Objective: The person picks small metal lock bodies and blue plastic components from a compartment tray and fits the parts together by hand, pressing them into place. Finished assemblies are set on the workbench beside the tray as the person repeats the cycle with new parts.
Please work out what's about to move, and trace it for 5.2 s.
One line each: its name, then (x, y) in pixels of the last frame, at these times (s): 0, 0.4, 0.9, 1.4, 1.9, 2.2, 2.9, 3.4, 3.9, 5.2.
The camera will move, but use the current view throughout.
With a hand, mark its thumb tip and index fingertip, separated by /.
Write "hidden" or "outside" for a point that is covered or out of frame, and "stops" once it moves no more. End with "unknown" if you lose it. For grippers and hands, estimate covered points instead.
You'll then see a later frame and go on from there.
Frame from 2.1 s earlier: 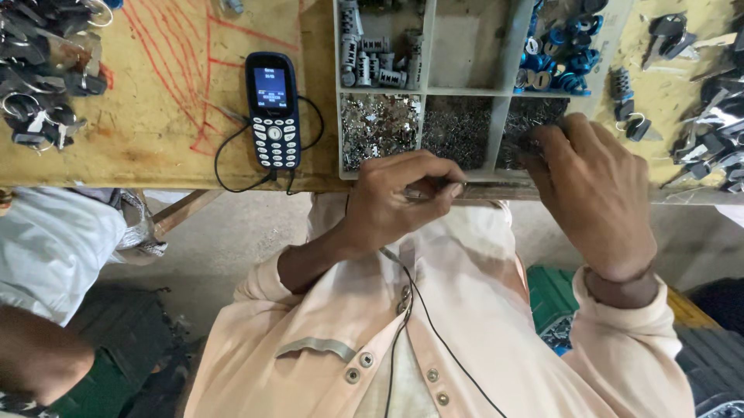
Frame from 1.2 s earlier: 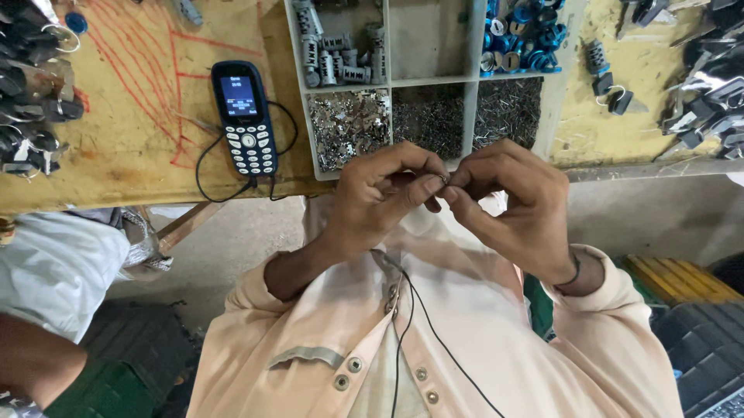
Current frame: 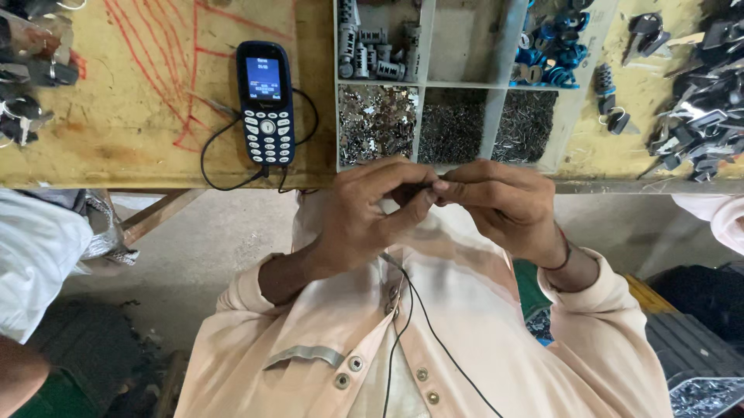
lock cylinder with black keys on a ring: (609, 102) (609, 102) (609, 102) (609, 102) (609, 102) (609, 102) (609, 102) (609, 102) (609, 102) (632, 87)
grey metal lock body: hidden hidden hidden (417, 146) (449, 168) (440, 173) (433, 163) (451, 158) (450, 162) (440, 158)
blue lock cap: hidden hidden hidden hidden hidden hidden hidden (476, 160) (467, 164) (455, 160)
left hand: (432, 199)/(435, 180) (418, 183)/(425, 176) (419, 171)/(420, 165) (408, 168)/(413, 159) (431, 180)/(424, 174) (429, 180)/(419, 173) (428, 174)/(431, 155) (435, 184)/(443, 162) (428, 184)/(428, 177) (442, 168)/(459, 140)
right hand: (452, 192)/(447, 190) (456, 88)/(447, 72) (396, 42)/(394, 13) (430, 163)/(429, 114) (449, 176)/(453, 137) (459, 168)/(445, 154) (493, 98)/(491, 83) (482, 164)/(484, 118) (485, 163)/(474, 149) (597, 117)/(614, 110)

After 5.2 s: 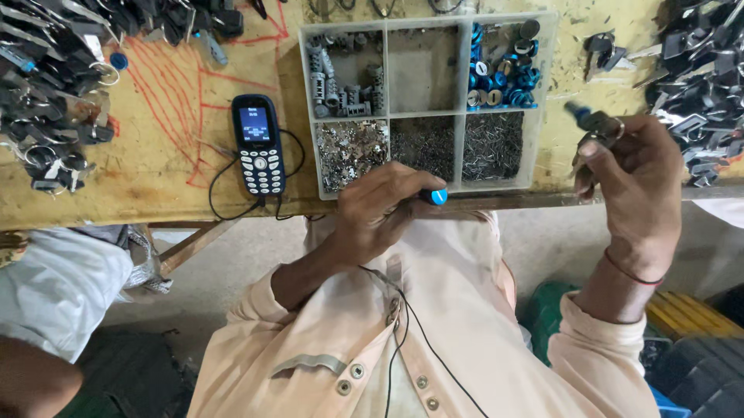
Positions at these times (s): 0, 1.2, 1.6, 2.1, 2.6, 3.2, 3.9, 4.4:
left hand: (430, 202)/(438, 181) (367, 166)/(355, 153) (368, 166)/(356, 163) (372, 173)/(367, 160) (406, 170)/(406, 159) (410, 175)/(413, 166) (412, 186)/(414, 167) (415, 179)/(422, 170)
right hand: (582, 144)/(599, 136) (458, 152)/(481, 77) (423, 169)/(433, 154) (420, 163)/(428, 151) (439, 155)/(441, 149) (429, 169)/(429, 169) (438, 179)/(444, 173) (431, 175)/(433, 156)

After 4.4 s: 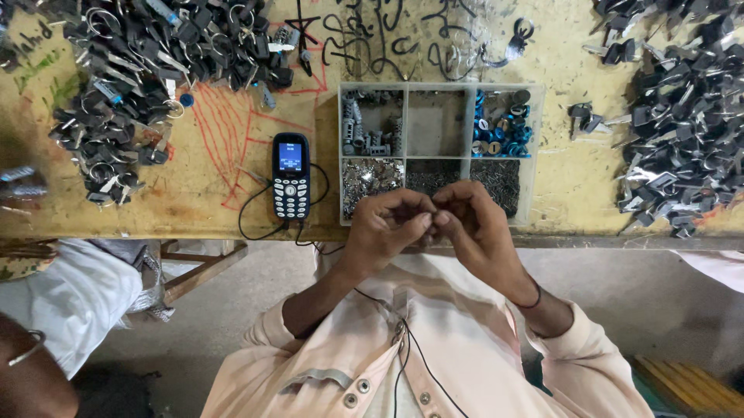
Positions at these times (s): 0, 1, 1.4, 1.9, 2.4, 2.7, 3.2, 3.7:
left hand: (425, 217)/(432, 211) (407, 206)/(410, 195) (401, 202)/(404, 195) (415, 209)/(418, 199) (432, 223)/(442, 207) (434, 225)/(441, 208) (436, 232)/(445, 215) (429, 222)/(430, 217)
right hand: (439, 215)/(442, 198) (430, 199)/(434, 188) (420, 196)/(425, 182) (446, 206)/(447, 196) (450, 223)/(449, 219) (451, 224)/(450, 221) (450, 231)/(449, 225) (488, 208)/(494, 199)

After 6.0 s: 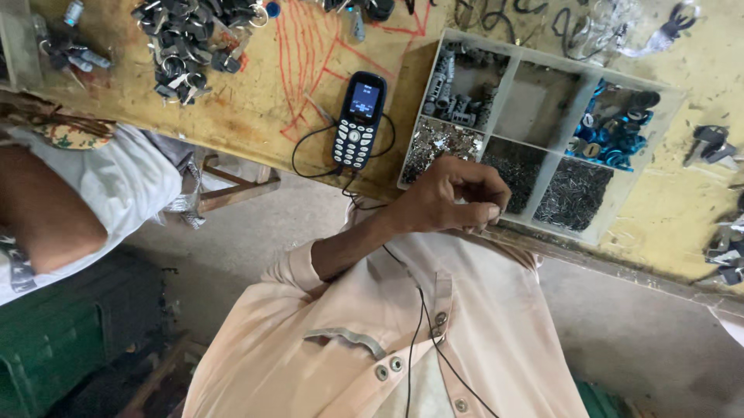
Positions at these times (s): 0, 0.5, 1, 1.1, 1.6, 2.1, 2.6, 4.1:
grey metal lock body: hidden hidden hidden hidden (533, 177) (516, 207) (517, 216) (516, 233)
left hand: (494, 213)/(497, 211) (498, 217)/(502, 213) (499, 216)/(504, 211) (498, 214)/(504, 209) (496, 204)/(503, 201) (507, 218)/(497, 218) (509, 229)/(515, 211) (501, 238)/(524, 219)

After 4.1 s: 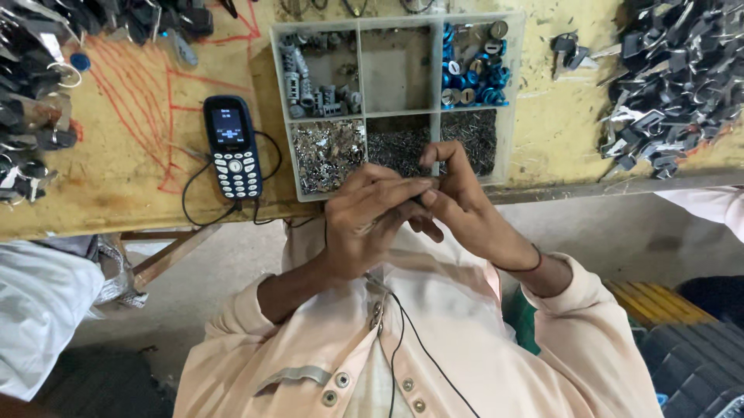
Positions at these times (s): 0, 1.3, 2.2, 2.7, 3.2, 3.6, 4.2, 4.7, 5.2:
grey metal lock body: (421, 197) hidden (536, 59) stops
left hand: (414, 205)/(423, 180) (414, 202)/(419, 169) (347, 168)/(340, 159) (398, 166)/(403, 154) (403, 167)/(409, 154) (402, 178)/(402, 164) (401, 178)/(399, 168) (406, 180)/(413, 170) (407, 183)/(409, 173)
right hand: (421, 196)/(419, 159) (440, 191)/(425, 145) (398, 163)/(401, 151) (421, 163)/(419, 162) (425, 161)/(423, 163) (421, 168)/(425, 148) (473, 147)/(476, 138) (430, 179)/(430, 178) (424, 181)/(430, 176)

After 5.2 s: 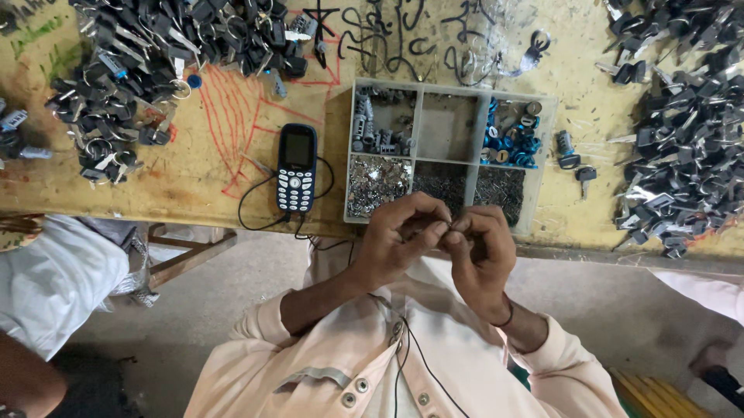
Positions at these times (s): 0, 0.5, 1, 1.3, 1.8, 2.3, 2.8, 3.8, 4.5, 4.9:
grey metal lock body: hidden hidden hidden hidden (440, 208) (431, 216) (435, 215) (440, 215) (452, 215) (442, 223)
blue lock cap: hidden hidden hidden hidden hidden hidden hidden hidden (469, 219) (448, 225)
left hand: (440, 228)/(442, 219) (437, 230)/(438, 222) (433, 237)/(435, 231) (422, 220)/(428, 217) (421, 227)/(426, 224) (427, 220)/(422, 219) (427, 217)/(421, 220) (435, 222)/(439, 212) (432, 232)/(448, 218) (434, 244)/(443, 223)
right hand: (454, 229)/(460, 225) (452, 229)/(461, 226) (449, 222)/(451, 201) (416, 142)/(421, 128) (454, 218)/(445, 194) (464, 236)/(443, 207) (460, 226)/(446, 206) (529, 136)/(537, 124) (480, 226)/(471, 210) (454, 231)/(457, 211)

